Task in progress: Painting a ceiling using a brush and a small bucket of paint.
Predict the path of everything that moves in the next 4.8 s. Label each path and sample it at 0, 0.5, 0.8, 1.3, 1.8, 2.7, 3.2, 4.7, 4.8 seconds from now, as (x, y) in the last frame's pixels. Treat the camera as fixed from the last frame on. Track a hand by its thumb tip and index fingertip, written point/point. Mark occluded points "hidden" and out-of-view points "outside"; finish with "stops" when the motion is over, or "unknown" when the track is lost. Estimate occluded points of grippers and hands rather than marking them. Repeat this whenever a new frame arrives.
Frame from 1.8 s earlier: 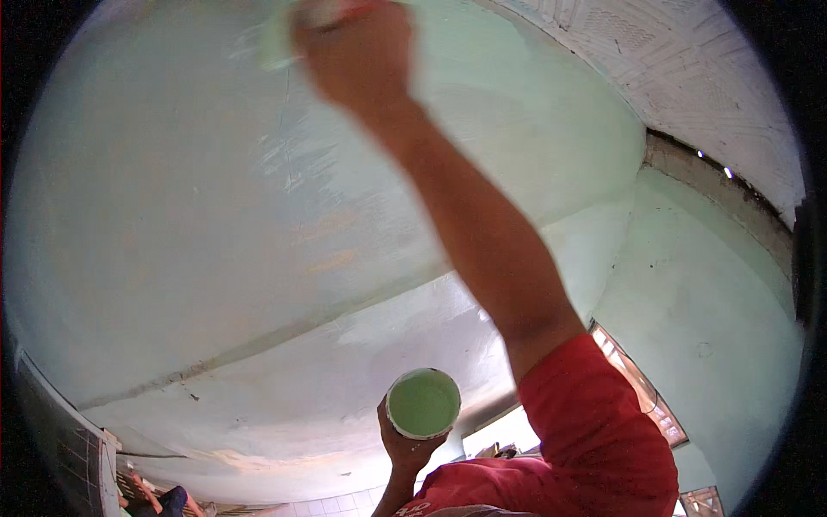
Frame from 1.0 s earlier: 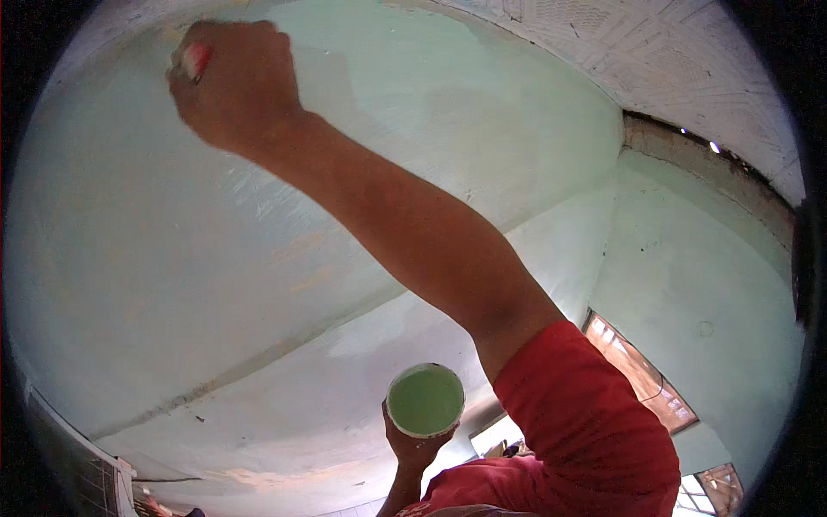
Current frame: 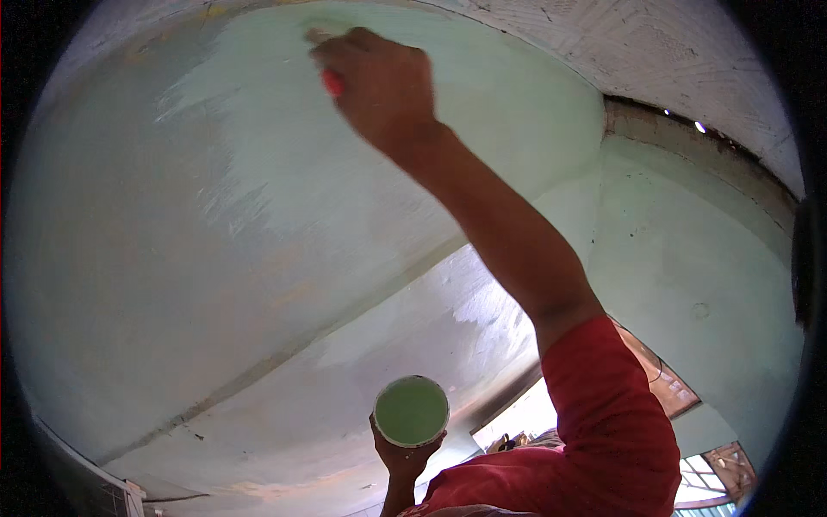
red-handled paintbrush: (323, 49) (548, 72) (549, 75) (532, 67) (512, 60) (501, 52) (549, 71) (556, 75) (536, 65)
right hand: (339, 70)/(320, 55) (554, 73)/(559, 72) (548, 82)/(554, 72) (532, 73)/(534, 64) (518, 73)/(518, 61) (505, 63)/(505, 52) (550, 79)/(552, 69) (553, 83)/(558, 75) (529, 73)/(536, 65)

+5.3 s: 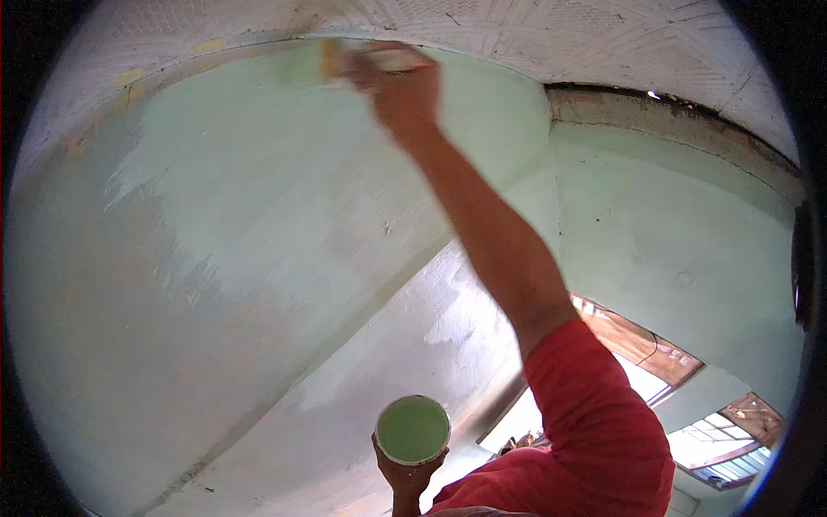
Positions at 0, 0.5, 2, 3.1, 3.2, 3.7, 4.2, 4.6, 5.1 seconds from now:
red-handled paintbrush: (341, 59) (464, 63) (161, 96) (381, 70) (409, 70) (367, 52) (293, 59) (281, 77) (403, 57)
left hand: (445, 452)/(395, 428) (439, 457)/(387, 436) (445, 455)/(391, 432) (439, 455)/(384, 430) (438, 455)/(383, 430) (443, 458)/(388, 434) (440, 460)/(383, 437) (445, 460)/(390, 433) (434, 459)/(379, 437)
right hand: (349, 63)/(360, 58) (460, 67)/(462, 63) (153, 109)/(166, 95) (394, 84)/(383, 73) (415, 85)/(410, 73) (377, 63)/(375, 50) (305, 65)/(298, 62) (294, 87)/(278, 77) (393, 58)/(407, 61)

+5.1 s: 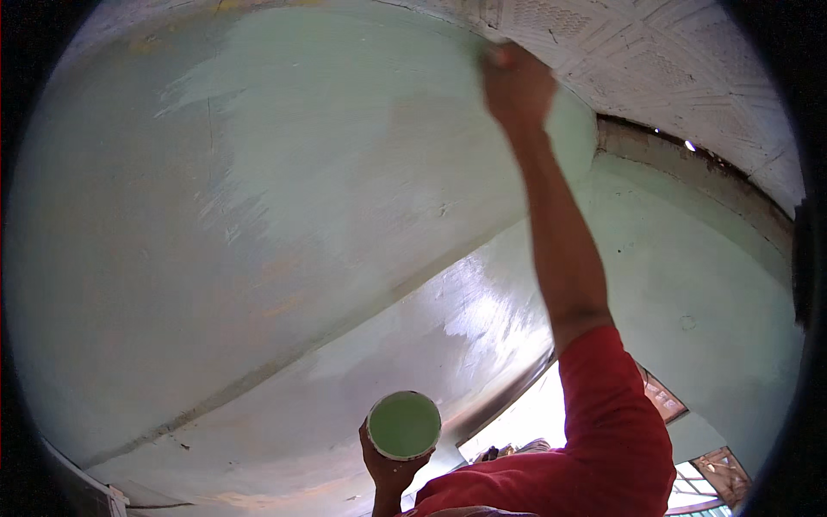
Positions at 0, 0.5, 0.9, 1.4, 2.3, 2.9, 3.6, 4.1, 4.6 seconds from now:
red-handled paintbrush: (494, 57) (328, 29) (586, 111) (151, 58) (341, 56) (541, 116) (145, 105) (588, 134) (245, 141)
small paint bucket: (403, 425) (412, 423) (400, 428) (412, 424) (406, 428) (399, 438) (410, 423) (389, 440) (408, 426)
left hand: (434, 450)/(382, 419) (442, 447)/(393, 417) (433, 451)/(383, 423) (446, 447)/(397, 418) (439, 452)/(388, 421) (431, 461)/(381, 433) (445, 448)/(398, 418) (424, 460)/(374, 434) (444, 450)/(401, 420)
right hand: (485, 54)/(495, 61) (331, 27)/(341, 30) (588, 108)/(597, 110) (164, 77)/(162, 81) (339, 64)/(343, 50) (552, 115)/(552, 113) (152, 124)/(156, 127) (588, 128)/(594, 130) (253, 151)/(251, 147)

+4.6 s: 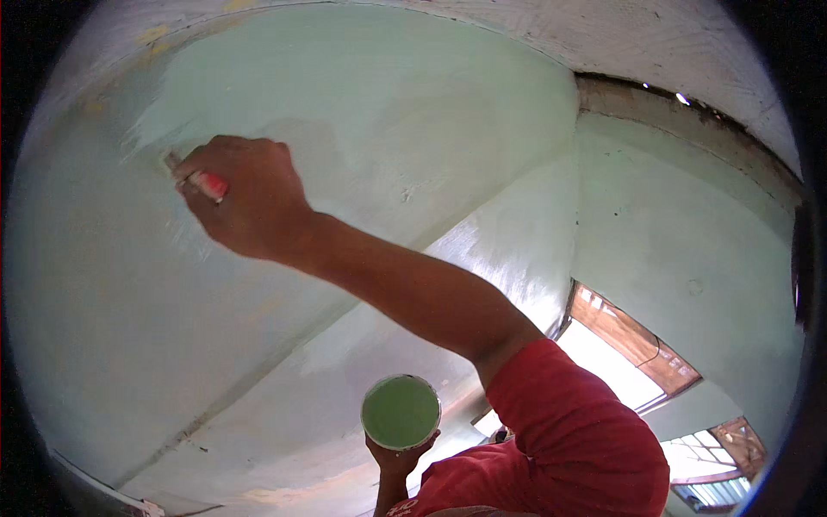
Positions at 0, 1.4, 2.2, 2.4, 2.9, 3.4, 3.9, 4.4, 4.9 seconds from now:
red-handled paintbrush: (187, 173) (384, 60) (189, 71) (183, 149) (204, 161) (254, 307) (214, 43) (229, 205) (278, 323)
small paint bucket: (401, 412) (408, 425) (405, 427) (403, 424) (415, 418) (405, 417) (399, 429) stops
left hand: (438, 434)/(394, 407) (437, 443)/(373, 414) (432, 444)/(368, 420) (429, 442)/(369, 418) (437, 439)/(379, 410) (431, 437)/(370, 410) (427, 443)/(364, 420) (423, 449)/(358, 427) (427, 450)/(364, 425)
right hand: (196, 181)/(194, 177) (398, 67)/(398, 54) (200, 66)/(199, 56) (202, 158)/(185, 158) (201, 153)/(210, 144) (281, 332)/(264, 329) (213, 67)/(225, 58) (239, 201)/(234, 197) (303, 351)/(292, 345)

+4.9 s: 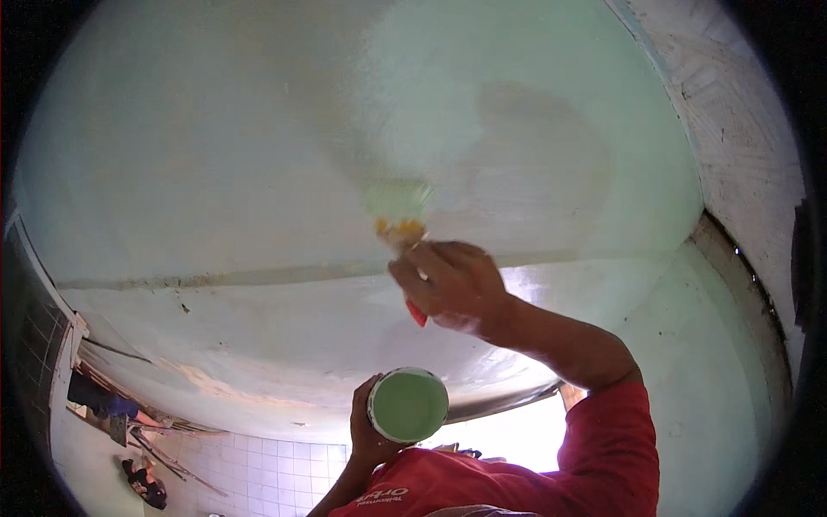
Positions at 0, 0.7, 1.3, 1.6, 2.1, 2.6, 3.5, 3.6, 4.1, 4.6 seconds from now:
red-handled paintbrush: (403, 239) (457, 220) (569, 127) (421, 291) (517, 227) (454, 359) (450, 401) (437, 404) (406, 393) (402, 390)
small paint bucket: (407, 406) (405, 415) (405, 421) (389, 423) (391, 423) (437, 434) (473, 433) (464, 438) (438, 432) (452, 420)
left hand: (425, 436)/(380, 381) (428, 438)/(392, 389) (423, 443)/(388, 397) (418, 448)/(388, 403) (417, 447)/(396, 402) (444, 454)/(451, 404) (471, 454)/(463, 399) (455, 456)/(446, 405) (443, 457)/(436, 406) (450, 435)/(431, 377)
right hand: (408, 281)/(405, 270) (452, 251)/(445, 247) (563, 142)/(564, 132) (435, 318)/(427, 310) (516, 257)/(517, 250) (482, 371)/(474, 362) (482, 404)/(471, 401) (470, 404)/(459, 404) (445, 397)/(433, 392) (446, 385)/(432, 383)

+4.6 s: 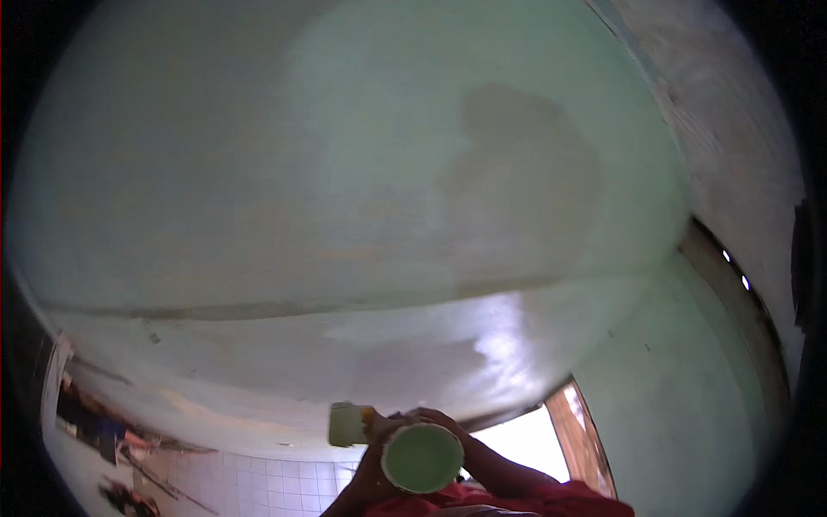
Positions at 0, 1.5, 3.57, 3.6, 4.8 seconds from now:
red-handled paintbrush: (372, 424) (498, 377) (547, 365) stops
small paint bucket: (423, 458) (424, 458) (414, 450) (413, 450) (403, 445)
left hand: (422, 472)/(399, 414) (423, 493)/(399, 429) (422, 479)/(396, 424) (422, 478)/(395, 425) (416, 476)/(389, 424)
right hand: (418, 418)/(403, 416) (533, 375)/(525, 374) (565, 380)/(563, 372) (565, 376)/(561, 369) (587, 370)/(562, 366)

